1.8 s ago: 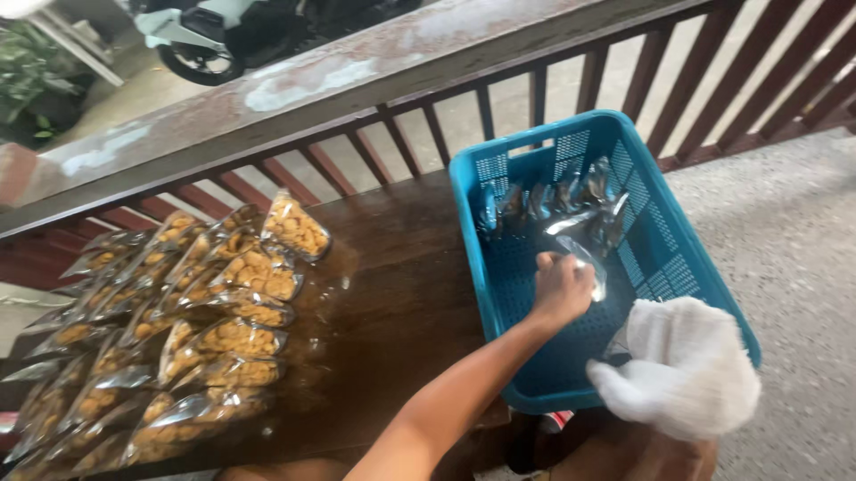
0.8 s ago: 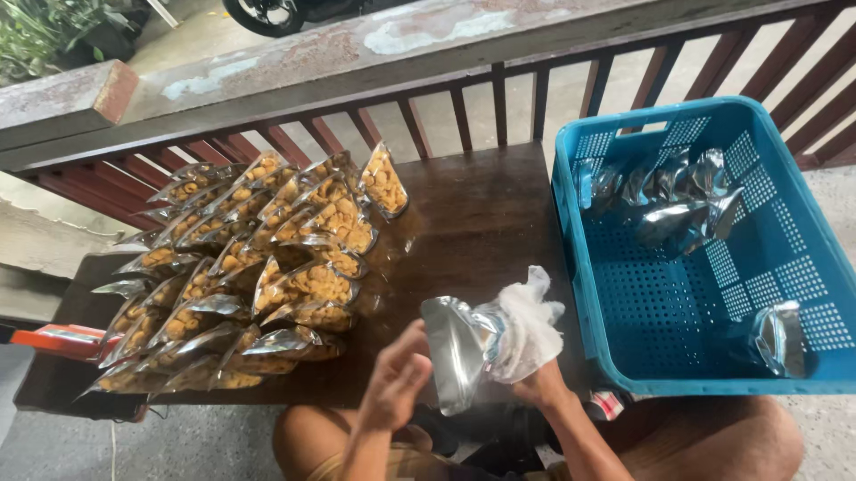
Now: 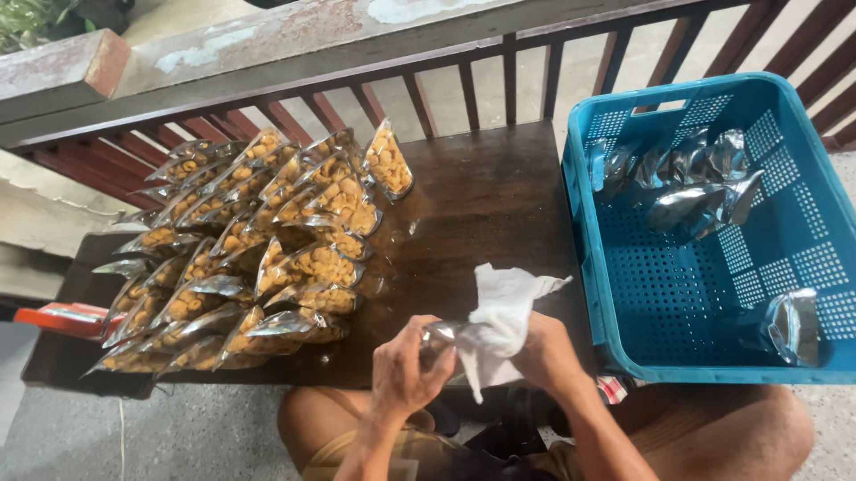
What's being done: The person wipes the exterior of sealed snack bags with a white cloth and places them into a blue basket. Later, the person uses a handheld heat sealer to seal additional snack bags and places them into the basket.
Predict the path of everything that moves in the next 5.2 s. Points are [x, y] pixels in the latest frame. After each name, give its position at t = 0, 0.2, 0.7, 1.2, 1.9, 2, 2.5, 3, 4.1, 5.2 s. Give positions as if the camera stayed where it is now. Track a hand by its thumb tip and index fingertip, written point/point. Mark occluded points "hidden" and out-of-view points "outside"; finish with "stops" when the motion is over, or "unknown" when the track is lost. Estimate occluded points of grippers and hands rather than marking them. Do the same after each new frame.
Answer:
white cloth: [498, 321] [488, 312] [500, 329] [492, 321] [503, 336] [508, 331] [493, 332] [722, 359] [776, 350] [522, 305]
foil-backed snack bag: [445, 342] [462, 348] [466, 325] [455, 318] [471, 328] [474, 326] [468, 360] [377, 213] [384, 205] [384, 205]
foil-backed snack bag: [679, 207] [679, 207] [679, 207] [679, 207] [679, 207] [679, 207] [679, 207] [679, 207] [638, 191] [452, 345]
left hand: [454, 343]/[441, 320] [477, 359]/[463, 323] [460, 309]/[453, 313] [467, 308]/[468, 306] [471, 322]/[470, 319] [476, 331]/[462, 311] [486, 390]/[450, 326] [393, 213]/[345, 215] [635, 186]/[634, 193] [423, 352]/[426, 307]
right hand: [488, 346]/[482, 322] [485, 350]/[478, 329] [503, 339]/[493, 323] [491, 349]/[485, 335] [515, 341]/[513, 333] [521, 341]/[520, 332] [497, 338]/[512, 335] [742, 326]/[708, 304] [780, 343]/[774, 328] [486, 346]/[484, 314]

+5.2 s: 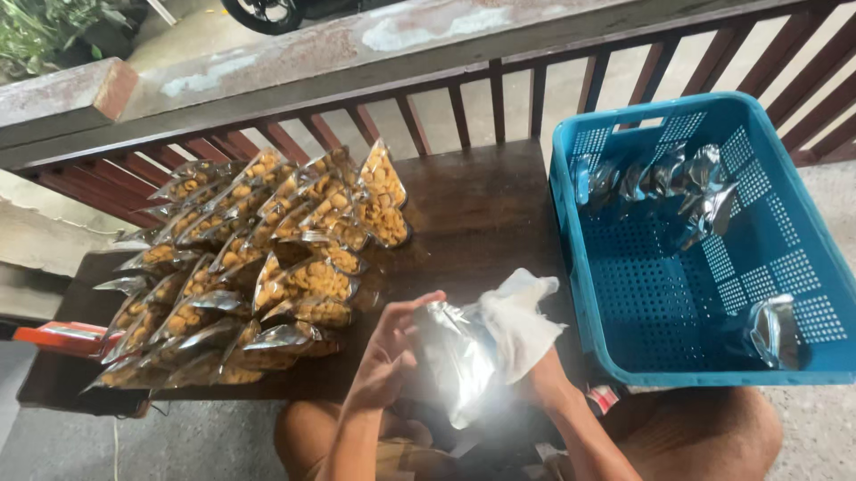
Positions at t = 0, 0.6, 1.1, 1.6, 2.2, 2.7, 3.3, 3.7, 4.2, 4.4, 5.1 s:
white cloth: [522, 321] [492, 334] [507, 357] [487, 349] [503, 348] [500, 354] [483, 342] [498, 360] [500, 357] [493, 345] [496, 364]
foil-backed snack bag: [455, 358] [447, 359] [458, 359] [466, 356] [467, 341] [462, 349] [452, 349] [460, 352] [460, 349] [465, 350] [464, 356]
left hand: [428, 364]/[431, 321] [469, 378]/[457, 345] [473, 351]/[467, 336] [467, 338]/[470, 330] [464, 329]/[464, 324] [464, 329]/[463, 327] [451, 324]/[457, 329] [475, 341]/[465, 342] [475, 341]/[463, 334] [474, 343]/[473, 335] [467, 348]/[461, 340]
right hand: [487, 360]/[485, 330] [485, 368]/[474, 344] [497, 346]/[498, 335] [488, 348]/[496, 339] [503, 348]/[493, 330] [503, 351]/[496, 334] [482, 359]/[485, 339] [489, 360]/[496, 343] [493, 353]/[493, 342] [492, 354]/[493, 337] [496, 356]/[497, 346]

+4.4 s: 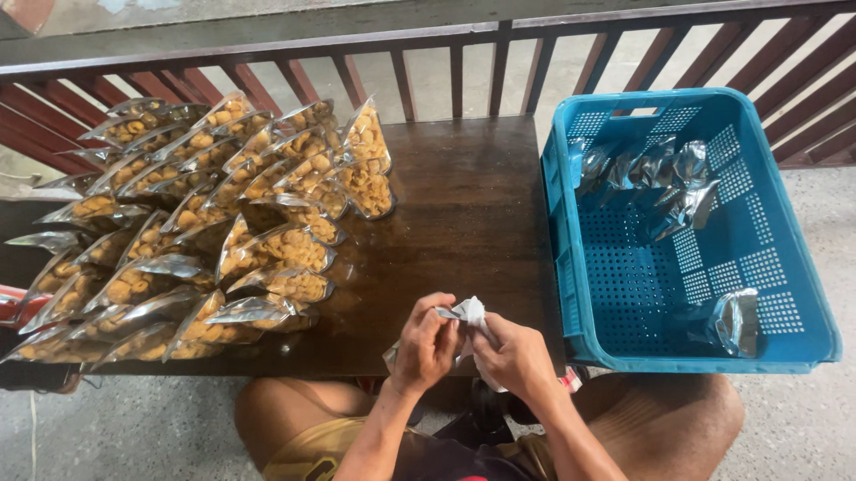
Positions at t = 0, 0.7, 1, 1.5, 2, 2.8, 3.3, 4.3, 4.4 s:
white cloth: [473, 323] [475, 343] [463, 317] [836, 382] [839, 434] [677, 326] [476, 323] [526, 312] [532, 309]
foil-backed snack bag: [451, 331] [449, 337] [428, 327] [357, 211] stops
foil-backed snack bag: [732, 322] [732, 322] [732, 322] [732, 322] [728, 305] [555, 235] [412, 279] [459, 309] [458, 314]
left hand: [455, 321]/[455, 313] [448, 327]/[443, 318] [442, 339]/[406, 312] [397, 225]/[383, 233] [709, 300]/[730, 301] [507, 247]/[518, 238] [404, 317]/[408, 330] [448, 331]/[447, 338] [434, 336]/[446, 321]
right hand: [473, 333]/[474, 315] [477, 334]/[477, 324] [470, 339]/[467, 317] [732, 325]/[729, 311] [844, 358]/[843, 349] [587, 336]/[600, 310] [445, 368]/[446, 334] [466, 319]/[475, 288] [474, 330]/[481, 298]

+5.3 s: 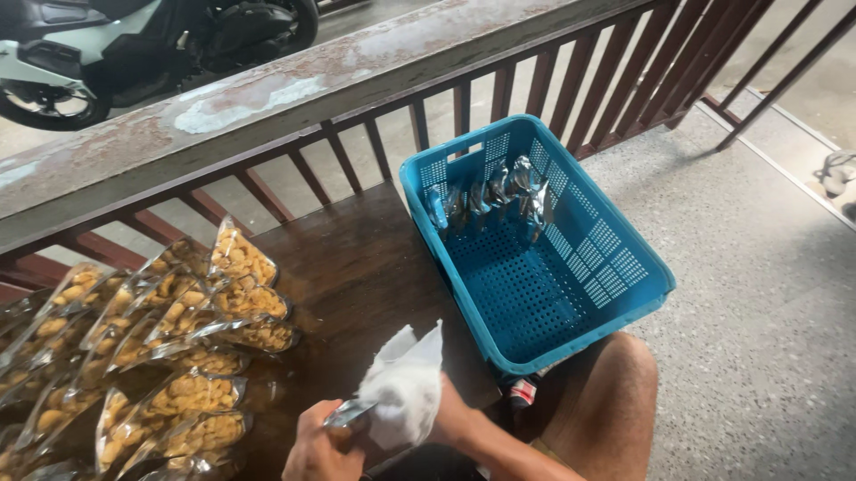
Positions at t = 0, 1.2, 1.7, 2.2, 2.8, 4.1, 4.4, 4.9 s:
white cloth: [405, 385] [402, 399] [410, 393] [402, 399] [580, 332] [540, 292] [436, 341] [388, 386]
foil-backed snack bag: [350, 417] [361, 415] [377, 418] [353, 419] [241, 363] stops
foil-backed snack bag: [536, 210] [536, 210] [536, 210] [536, 210] [536, 210] [482, 245] [395, 347] [351, 425]
left hand: [356, 440]/[338, 400] [353, 390]/[361, 390] [382, 403]/[375, 388] [338, 405]/[335, 391] [222, 405]/[230, 388] [446, 272]/[451, 261] [393, 391]/[389, 377] [337, 452]/[344, 447]
right hand: [373, 413]/[364, 392] [380, 423]/[372, 394] [397, 400]/[390, 389] [394, 412]/[386, 393] [585, 295]/[597, 283] [501, 300]/[512, 263] [368, 381]/[375, 321] [351, 440]/[341, 372]

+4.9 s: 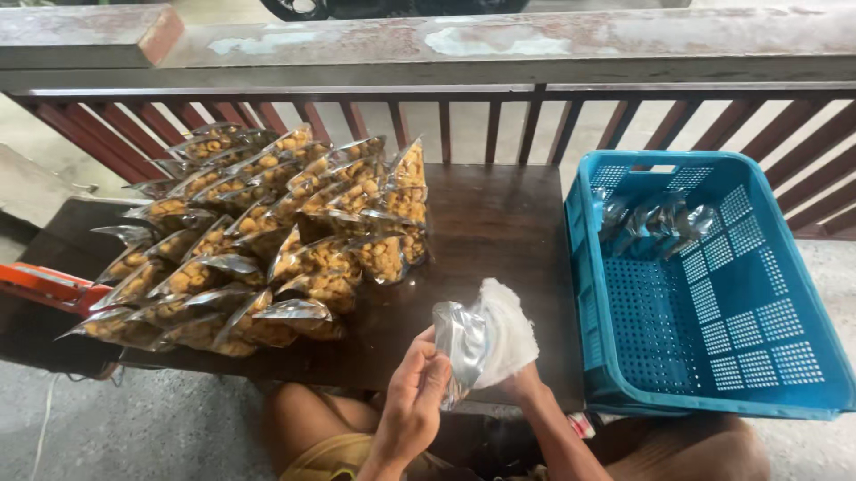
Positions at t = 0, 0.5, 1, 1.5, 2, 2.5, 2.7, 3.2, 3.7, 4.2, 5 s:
white cloth: [506, 334] [501, 366] [489, 352] [499, 348] [489, 350] [506, 348] [494, 345] [492, 344] [492, 344] [736, 376] [718, 351]
foil-backed snack bag: [460, 347] [426, 339] [444, 368] [454, 341] [440, 338] [464, 334] [465, 342] [451, 338] [396, 312] [383, 280] [383, 280]
left hand: [447, 360]/[449, 360] [462, 363]/[421, 318] [461, 379]/[436, 340] [441, 341]/[421, 324] [442, 331]/[445, 334] [481, 346]/[474, 332] [483, 343]/[475, 330] [454, 339]/[450, 332] [418, 325]/[390, 301] [445, 300]/[429, 291] [594, 214]/[601, 197]
right hand: [454, 359]/[472, 302] [482, 384]/[477, 346] [474, 363]/[469, 345] [496, 353]/[484, 338] [473, 365]/[463, 336] [493, 357]/[489, 348] [494, 349]/[486, 337] [487, 353]/[485, 339] [487, 352]/[487, 335] [624, 370]/[627, 360] [665, 342]/[668, 330]

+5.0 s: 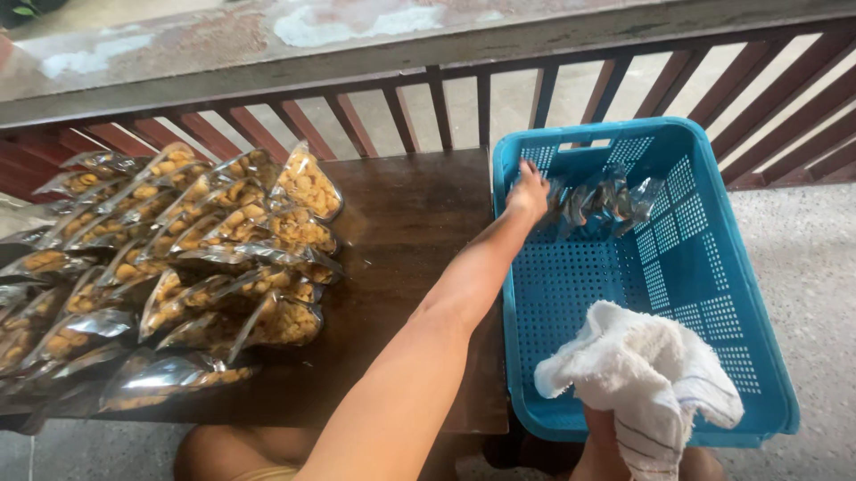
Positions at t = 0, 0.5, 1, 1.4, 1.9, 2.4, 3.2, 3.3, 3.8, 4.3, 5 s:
white cloth: [642, 377] [588, 408] [435, 374] [419, 363] [397, 417] [367, 396] [397, 384] [399, 382] [413, 375] [402, 387] [365, 393]
foil-backed snack bag: [540, 195] [584, 306] [357, 389] [350, 428] [275, 429] [318, 429] [343, 386] [344, 381] [362, 386] [358, 401] [308, 391]
left hand: [534, 204]/[542, 183] [507, 338]/[501, 280] [338, 431]/[330, 427] [325, 442]/[333, 438] [314, 445]/[291, 400] [347, 439]/[310, 405] [340, 379]/[351, 373] [339, 374]/[349, 367] [377, 398]/[374, 386] [359, 405]/[347, 404] [326, 391]/[278, 370]
right hand: [585, 369]/[591, 352] [393, 369]/[395, 341] [353, 421]/[349, 393] [368, 397]/[368, 367] [376, 426]/[374, 394] [364, 416]/[346, 397] [404, 403]/[396, 389] [407, 405]/[398, 391] [414, 396]/[410, 377] [403, 393]/[403, 390] [377, 401]/[371, 392]

